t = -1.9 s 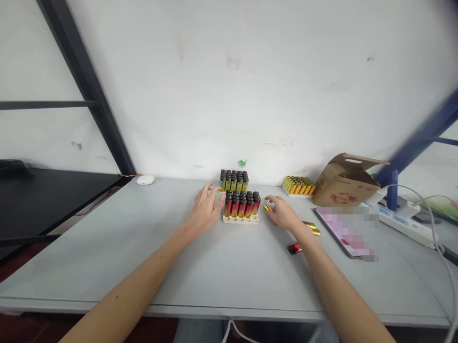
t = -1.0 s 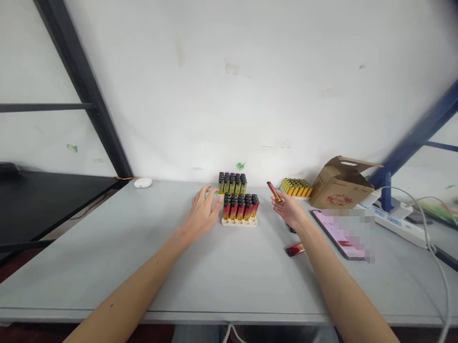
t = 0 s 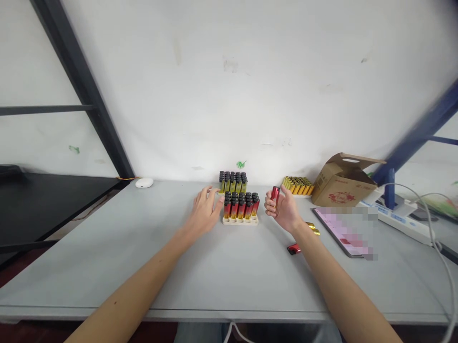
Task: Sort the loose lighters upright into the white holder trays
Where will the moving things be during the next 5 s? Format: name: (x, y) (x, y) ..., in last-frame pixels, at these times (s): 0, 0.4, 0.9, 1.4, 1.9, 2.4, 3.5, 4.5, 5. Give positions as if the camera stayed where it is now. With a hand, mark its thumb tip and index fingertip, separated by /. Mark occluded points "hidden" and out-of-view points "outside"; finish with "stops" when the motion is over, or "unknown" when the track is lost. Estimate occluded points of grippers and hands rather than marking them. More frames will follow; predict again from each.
red and gold lighter: (274, 197) (277, 199) (277, 199) (278, 200) (275, 195) (259, 210) hidden hidden hidden
red and gold lighter: (296, 248) (296, 248) (296, 248) (296, 248) (296, 248) (296, 248) (295, 241) (275, 195) (279, 198)
right hand: (278, 186)/(271, 197) (277, 188)/(277, 203) (276, 188)/(276, 202) (277, 190)/(278, 203) (277, 190)/(270, 190) (258, 209)/(260, 207) (300, 245)/(296, 246) (275, 183)/(267, 187) (280, 184)/(280, 197)

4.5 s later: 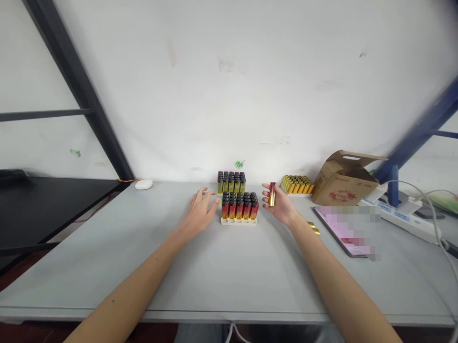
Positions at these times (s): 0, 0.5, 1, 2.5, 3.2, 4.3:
red and gold lighter: (272, 194) (276, 197) (277, 195) (240, 214) (236, 211) hidden
left hand: (217, 199)/(217, 196) (218, 199)/(219, 192) (219, 202)/(221, 197) (233, 217)/(226, 203) (229, 217)/(226, 203) (229, 219)/(227, 201)
right hand: (274, 182)/(265, 186) (279, 183)/(279, 197) (278, 185)/(278, 198) (247, 204)/(245, 202) (237, 212)/(234, 207) (268, 193)/(272, 186)

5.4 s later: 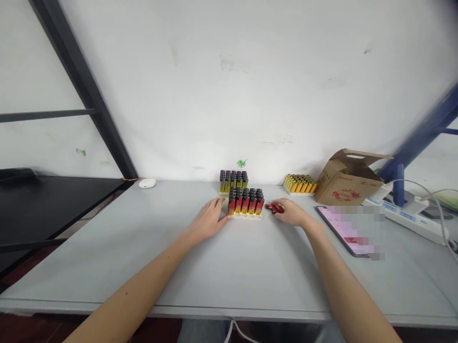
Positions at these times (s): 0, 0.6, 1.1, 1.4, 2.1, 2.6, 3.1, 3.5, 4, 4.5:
red and gold lighter: (276, 206) (279, 199) (279, 198) (283, 188) (283, 192) (283, 193) (290, 195) (285, 195) (254, 201) (246, 208)
left hand: (230, 216)/(227, 201) (232, 219)/(231, 216) (232, 217)/(232, 214) (231, 215)/(231, 214) (230, 215)/(231, 214) (231, 216)/(231, 214) (231, 217)/(231, 214) (231, 218)/(231, 215) (231, 219)/(231, 215) (229, 215)/(231, 206)
right hand: (279, 215)/(271, 209) (275, 208)/(272, 202) (275, 200)/(275, 204) (278, 187)/(274, 186) (286, 179)/(279, 195) (283, 181)/(282, 199) (288, 179)/(288, 192) (287, 181)/(283, 197) (257, 196)/(252, 202) (247, 208)/(242, 204)

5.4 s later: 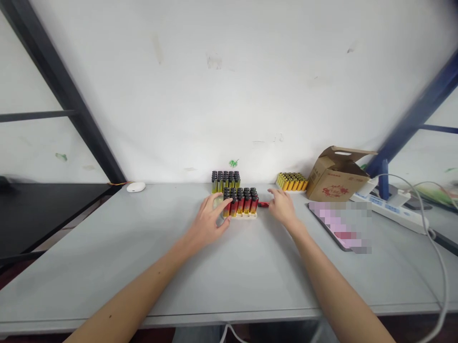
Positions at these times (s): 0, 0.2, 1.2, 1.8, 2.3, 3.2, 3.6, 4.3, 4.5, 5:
red and gold lighter: (266, 204) (264, 201) (273, 193) (270, 197) (278, 198) (269, 197) (269, 193) (253, 207) (252, 208) (247, 206)
left hand: (227, 215)/(233, 201) (226, 214)/(232, 200) (227, 215)/(231, 200) (226, 212)/(231, 199) (227, 213)/(231, 200) (227, 217)/(231, 198) (224, 212)/(223, 194) (222, 211)/(228, 200) (221, 208)/(228, 200) (224, 207)/(229, 200)
right hand: (273, 200)/(267, 192) (266, 204)/(264, 204) (264, 192)/(269, 195) (271, 183)/(262, 183) (279, 185)/(280, 201) (271, 188)/(266, 201) (269, 191)/(265, 194) (252, 207)/(251, 201) stops

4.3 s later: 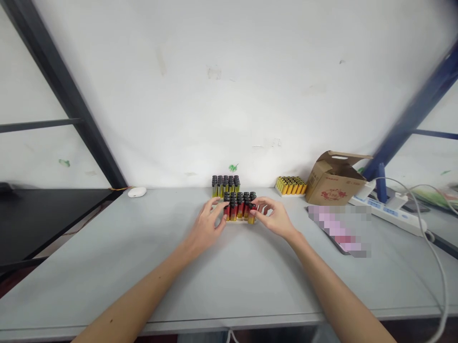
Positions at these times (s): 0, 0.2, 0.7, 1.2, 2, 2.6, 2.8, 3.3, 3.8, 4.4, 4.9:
left hand: (223, 215)/(229, 205) (221, 213)/(229, 204) (225, 211)/(230, 204) (225, 208)/(227, 201) (235, 217)/(239, 212) (238, 220)/(237, 198) (232, 215)/(228, 195) (229, 218)/(225, 201) (228, 219)/(226, 205) (226, 221)/(224, 210) (227, 221)/(225, 210)
right hand: (252, 211)/(251, 205) (254, 210)/(253, 204) (252, 209)/(250, 204) (252, 208)/(249, 203) (252, 205)/(249, 201) (252, 205)/(250, 201) (251, 205)/(249, 201) (252, 206)/(250, 202) (252, 207)/(250, 203) (247, 223)/(249, 205) (245, 222)/(249, 207)

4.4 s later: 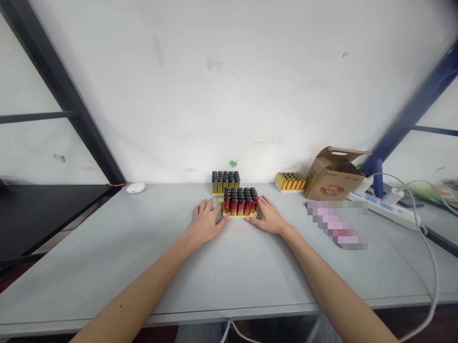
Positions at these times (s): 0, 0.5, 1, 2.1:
white tray of red lighters: (240, 206) (240, 206) (248, 205) (254, 185)
right hand: (246, 219)/(248, 201) (245, 218)/(249, 203) (248, 217)/(257, 202) (256, 192)/(269, 189)

